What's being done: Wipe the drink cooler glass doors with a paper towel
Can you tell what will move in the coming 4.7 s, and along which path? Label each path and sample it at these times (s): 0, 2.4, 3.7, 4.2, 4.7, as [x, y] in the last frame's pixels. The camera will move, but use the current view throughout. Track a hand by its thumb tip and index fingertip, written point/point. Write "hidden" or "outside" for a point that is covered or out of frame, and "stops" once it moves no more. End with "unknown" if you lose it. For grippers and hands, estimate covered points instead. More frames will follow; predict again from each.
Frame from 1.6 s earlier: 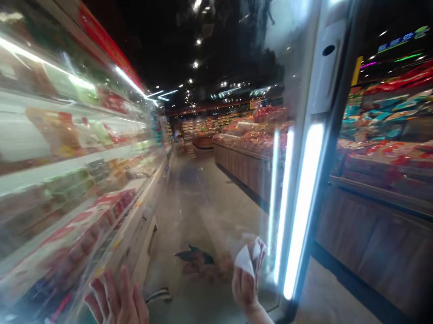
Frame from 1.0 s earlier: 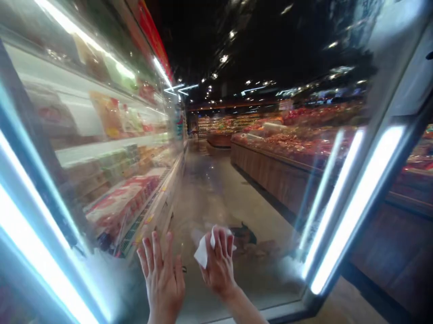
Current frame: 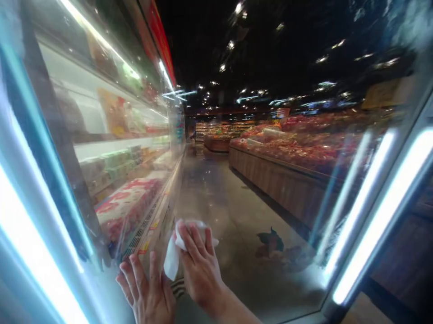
white paper towel: [187, 244] [348, 227] [203, 176] [163, 195] [219, 180]
left hand: [163, 273]/[152, 258] [241, 248]/[249, 227] [162, 224]/[156, 202] [146, 237]/[145, 214] [170, 236]/[165, 215]
right hand: [183, 257]/[171, 239] [331, 232]/[341, 213] [192, 194]/[188, 166] [156, 215]/[144, 195] [211, 198]/[203, 172]

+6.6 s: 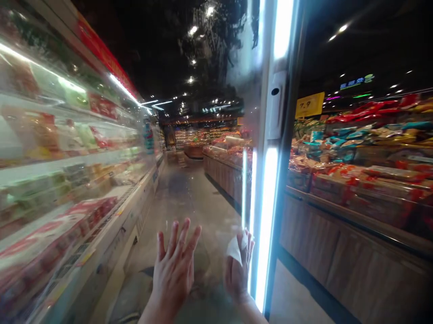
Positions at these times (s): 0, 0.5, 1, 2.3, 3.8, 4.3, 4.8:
white paper towel: [239, 248] [187, 268] [124, 287] [96, 232] [234, 251] [241, 253] [185, 272]
left hand: [190, 250]/[197, 228] [147, 277]/[147, 255] [92, 296]/[79, 280] [47, 292]/[6, 282] unknown
right hand: [230, 248]/[239, 232] [179, 266]/[186, 248] [136, 277]/[115, 265] [95, 249]/[72, 227] [229, 250]/[238, 234] [232, 253]/[242, 237] [186, 266]/[189, 249]

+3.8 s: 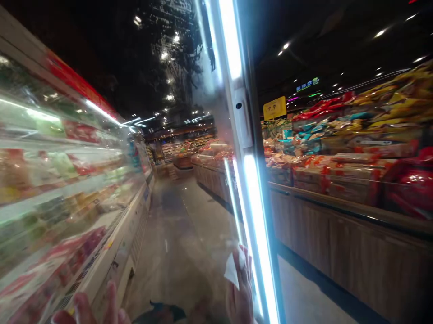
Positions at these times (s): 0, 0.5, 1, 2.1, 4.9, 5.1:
white paper towel: [236, 266] [244, 267] [188, 307] outside [231, 236] [231, 196]
right hand: [232, 267]/[237, 247] [235, 269]/[241, 249] [189, 297]/[188, 278] outside [227, 249]/[231, 227] [226, 210]/[230, 188]

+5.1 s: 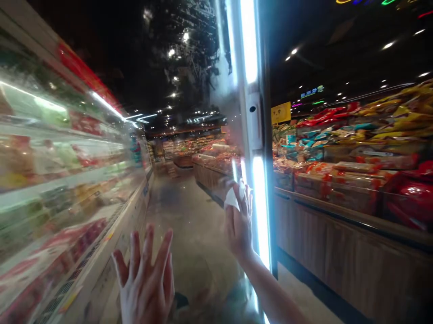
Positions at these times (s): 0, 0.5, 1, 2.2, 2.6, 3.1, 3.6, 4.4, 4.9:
white paper towel: [237, 195] [192, 196] [98, 236] outside [97, 215] [185, 163] [209, 150] [113, 239] [11, 176]
left hand: [169, 258]/[170, 236] [97, 273]/[86, 247] [37, 314]/[14, 288] outside [27, 301]/outside [143, 234]/[146, 209] [154, 217]/[162, 194] [67, 261]/[62, 232] outside
right hand: [230, 208]/[237, 187] [183, 207]/[177, 187] [104, 258]/[72, 235] outside [106, 235]/[72, 224] [188, 179]/[172, 161] [211, 164]/[204, 141] [124, 240]/[98, 237] [29, 203]/outside

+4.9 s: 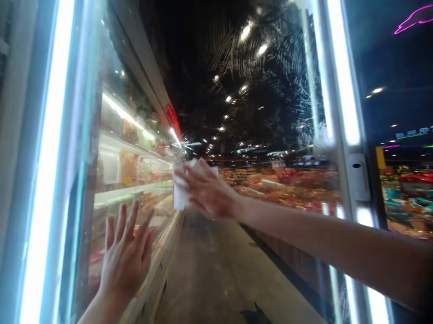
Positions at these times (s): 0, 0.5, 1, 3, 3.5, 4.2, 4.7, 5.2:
white paper towel: [189, 181] [173, 169] [145, 148] [304, 240] [330, 264] [277, 240] [175, 244] [152, 281]
left hand: [147, 236]/[151, 211] [138, 248]/[139, 224] [127, 239]/[115, 214] [237, 273]/[249, 252] unknown
right hand: [192, 198]/[176, 184] [171, 191]/[157, 176] [147, 158]/[135, 140] [299, 254]/[310, 234] [327, 274]/[343, 256] [272, 257]/[281, 234] [178, 263]/[166, 241] [159, 294]/[139, 283]

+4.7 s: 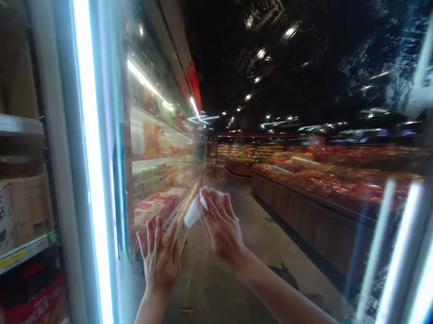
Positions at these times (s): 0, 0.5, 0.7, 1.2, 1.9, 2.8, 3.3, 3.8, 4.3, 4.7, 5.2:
white paper towel: [204, 206] [185, 233] [184, 222] [228, 225] [290, 245] [379, 197] [361, 170] [270, 146] [202, 182] [166, 220] [159, 192]
left hand: [174, 245]/[176, 227] [160, 261]/[162, 244] [161, 267]/[162, 248] [199, 265]/[200, 245] [246, 242]/[262, 224] [298, 216]/[320, 197] [245, 209]/[264, 189] [210, 205]/[221, 185] [176, 210]/[180, 191] [150, 233]/[152, 216] [149, 228]/[147, 211]
right hand: [207, 222]/[196, 203] [191, 243]/[174, 233] [188, 241]/[173, 227] [235, 245]/[216, 232] [284, 243]/[287, 224] [363, 214]/[396, 194] [336, 189]/[371, 166] [263, 166]/[268, 140] [203, 199]/[195, 181] [167, 229]/[155, 214] [164, 198]/[152, 182]

